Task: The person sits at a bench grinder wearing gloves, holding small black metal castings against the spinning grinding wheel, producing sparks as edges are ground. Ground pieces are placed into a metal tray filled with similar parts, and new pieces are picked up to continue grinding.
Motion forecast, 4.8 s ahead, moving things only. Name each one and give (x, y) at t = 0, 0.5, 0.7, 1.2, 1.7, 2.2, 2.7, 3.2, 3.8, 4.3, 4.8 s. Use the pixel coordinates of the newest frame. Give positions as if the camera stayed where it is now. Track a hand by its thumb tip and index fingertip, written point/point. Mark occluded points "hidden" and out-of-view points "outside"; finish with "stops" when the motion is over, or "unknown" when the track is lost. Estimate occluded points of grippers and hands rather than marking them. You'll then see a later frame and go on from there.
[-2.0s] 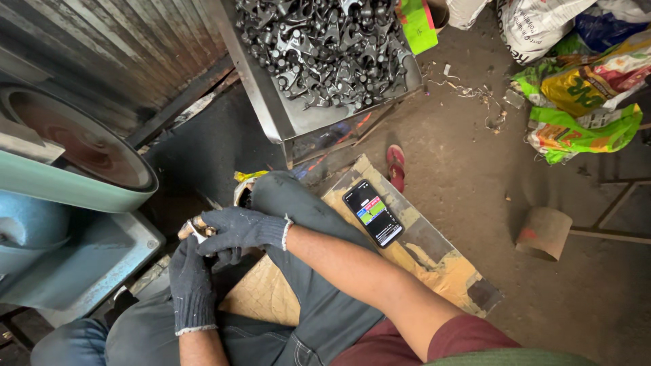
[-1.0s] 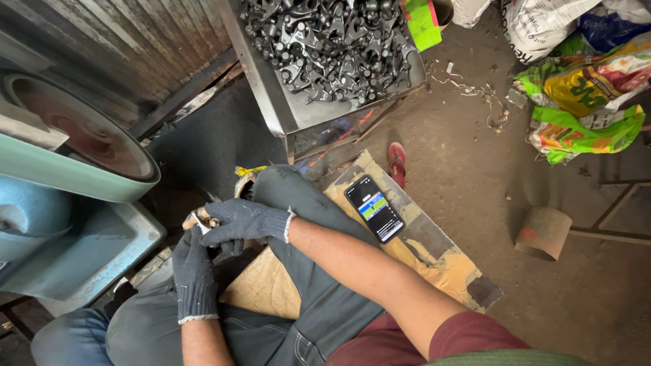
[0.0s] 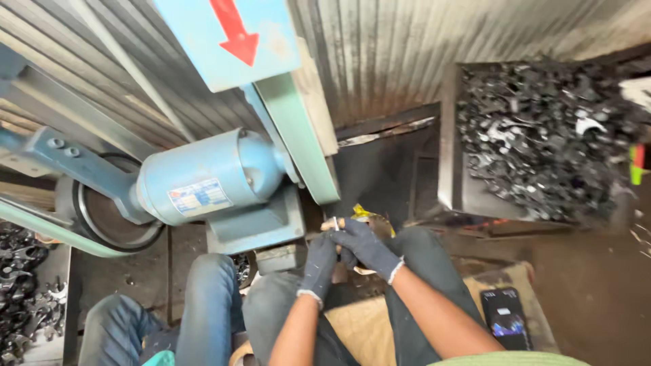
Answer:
small black forked metal casting: (335, 226) (345, 220) (341, 218) (342, 220) (335, 205) (338, 211) (347, 214) (344, 194) hidden hidden hidden
small black forked metal casting: hidden hidden hidden hidden hidden hidden hidden hidden hidden (374, 240) (350, 234)
left hand: (328, 231)/(337, 234) (338, 231)/(344, 229) (333, 222)/(340, 221) (336, 227)/(343, 224) (331, 211)/(329, 210) (332, 220)/(341, 225) (341, 223)/(344, 227) (345, 205)/(351, 208) (362, 252)/(351, 242) (376, 278)/(376, 254) (342, 247)/(336, 224)
right hand: (332, 232)/(324, 223) (342, 238)/(331, 218) (339, 229)/(329, 218) (343, 234)/(333, 212) (336, 219)/(330, 209) (338, 220)/(326, 213) (349, 222)/(343, 206) (349, 183)/(345, 176) (479, 190)/(502, 178) (380, 241)/(383, 239) (357, 243)/(355, 241)

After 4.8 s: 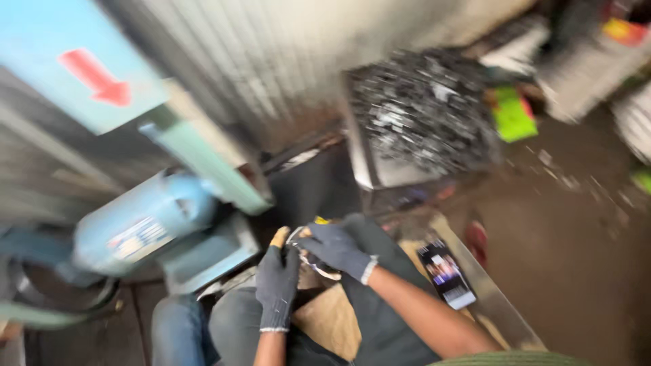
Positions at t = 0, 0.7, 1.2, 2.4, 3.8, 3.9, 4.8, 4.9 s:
small black forked metal casting: (295, 239) (285, 223) (275, 221) (283, 223) (275, 223) (275, 222) (290, 229) (291, 230)
left hand: (291, 253)/(281, 234) (277, 222)/(281, 237) (270, 226)/(269, 230) (276, 226)/(282, 234) (272, 227)/(274, 236) (274, 226)/(275, 233) (282, 229)/(282, 226) (280, 233)/(283, 229)
right hand: (302, 245)/(302, 244) (295, 223)/(294, 227) (285, 224)/(279, 222) (291, 223)/(286, 226) (280, 222)/(287, 230) (283, 222)/(286, 225) (298, 244)/(297, 220) (293, 240)/(284, 218)

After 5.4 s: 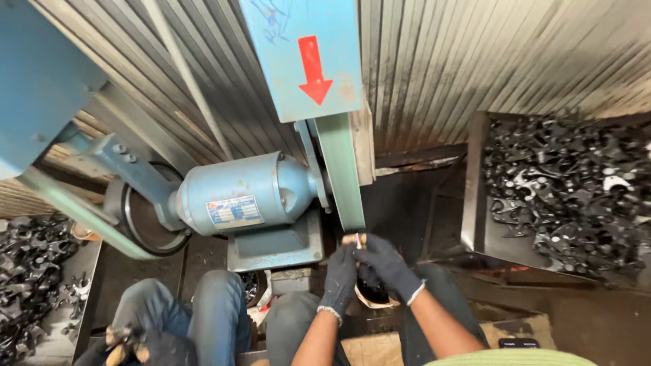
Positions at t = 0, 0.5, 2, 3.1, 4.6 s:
small black forked metal casting: (359, 243) (363, 251) (362, 260) hidden hidden
left hand: (351, 250)/(360, 251) (359, 254)/(360, 257) (351, 263)/(352, 272) (364, 262)/(361, 251) (387, 293)/(384, 267)
right hand: (357, 255)/(348, 245) (365, 262)/(356, 241) (355, 271)/(358, 257) (454, 236)/(462, 231) (399, 284)/(401, 275)

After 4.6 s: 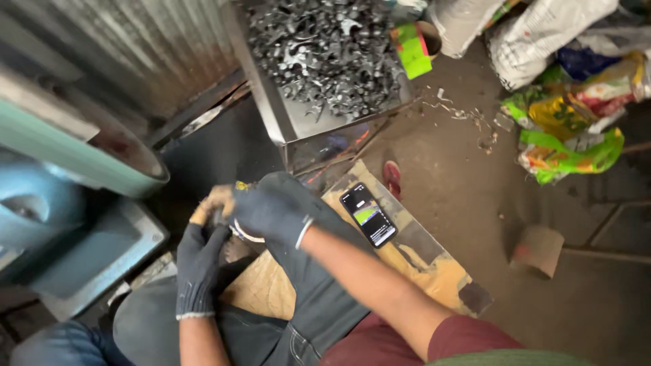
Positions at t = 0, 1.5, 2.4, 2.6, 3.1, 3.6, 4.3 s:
small black forked metal casting: (221, 215) (201, 183) (194, 202) (183, 204) (190, 191) (184, 205) (178, 196)
left hand: (224, 227)/(211, 206) (191, 195)/(190, 190) (188, 212)/(183, 211) (175, 207)/(177, 202) (189, 199)/(199, 209) (173, 215)/(173, 209) (178, 205)/(183, 215)
right hand: (233, 212)/(229, 203) (218, 190)/(217, 185) (206, 203)/(199, 198) (193, 202)/(197, 202) (196, 190)/(198, 194) (199, 202)/(200, 208) (192, 194)/(193, 200)

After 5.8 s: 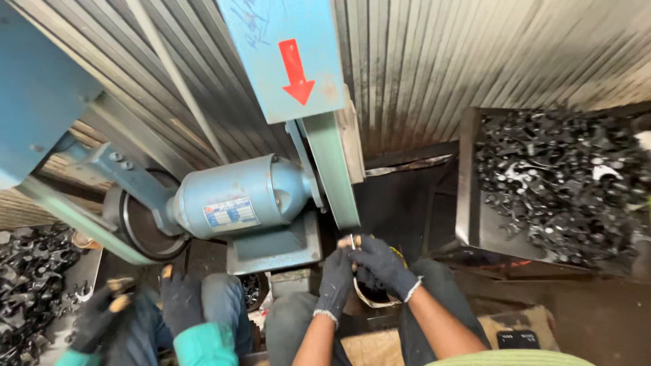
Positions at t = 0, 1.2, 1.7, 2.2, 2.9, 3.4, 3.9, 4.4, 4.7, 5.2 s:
small black forked metal casting: (353, 244) (361, 257) (363, 253) (354, 240) (371, 243) (365, 226) hidden hidden hidden hidden
left hand: (348, 252)/(357, 254) (356, 258)/(362, 264) (357, 254)/(366, 256) (349, 248)/(360, 252) (365, 254)/(367, 262) (369, 240)/(372, 234) (383, 280)/(374, 277) (389, 294)/(380, 285) (391, 292)/(383, 286) (387, 288)/(381, 282)
right hand: (351, 254)/(341, 246) (365, 270)/(358, 245) (359, 271)/(350, 246) (353, 254)/(342, 246) (376, 246)/(374, 234) (369, 212)/(366, 206) (497, 236)/(520, 229) (498, 241)/(492, 226) (495, 236)/(497, 218) (486, 220)/(490, 211)

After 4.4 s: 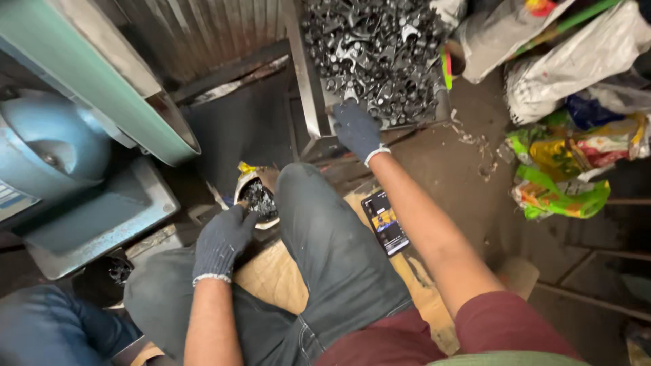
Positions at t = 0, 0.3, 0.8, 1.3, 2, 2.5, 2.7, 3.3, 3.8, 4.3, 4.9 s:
small black forked metal casting: hidden hidden hidden (226, 178) (211, 161) (197, 170) (208, 162) (199, 164) (212, 165) (210, 184) (196, 178)
left hand: (256, 212)/(246, 207) (258, 209)/(249, 207) (253, 207)/(247, 204) (219, 198)/(205, 181) (204, 164)/(206, 173) (191, 179)/(190, 182) (206, 163)/(208, 175) (191, 176)/(194, 169) (207, 172)/(206, 184) (208, 197)/(198, 182) (196, 191)/(196, 197)
right hand: (340, 126)/(332, 113) (336, 122)/(335, 105) (325, 108)/(327, 99) (237, 187)/(236, 186) (220, 161)/(216, 157) (207, 168)/(202, 169) (220, 163)/(214, 160) (209, 167)/(207, 169) (219, 167)/(215, 168) (213, 187)/(207, 186) (207, 180)/(206, 181)

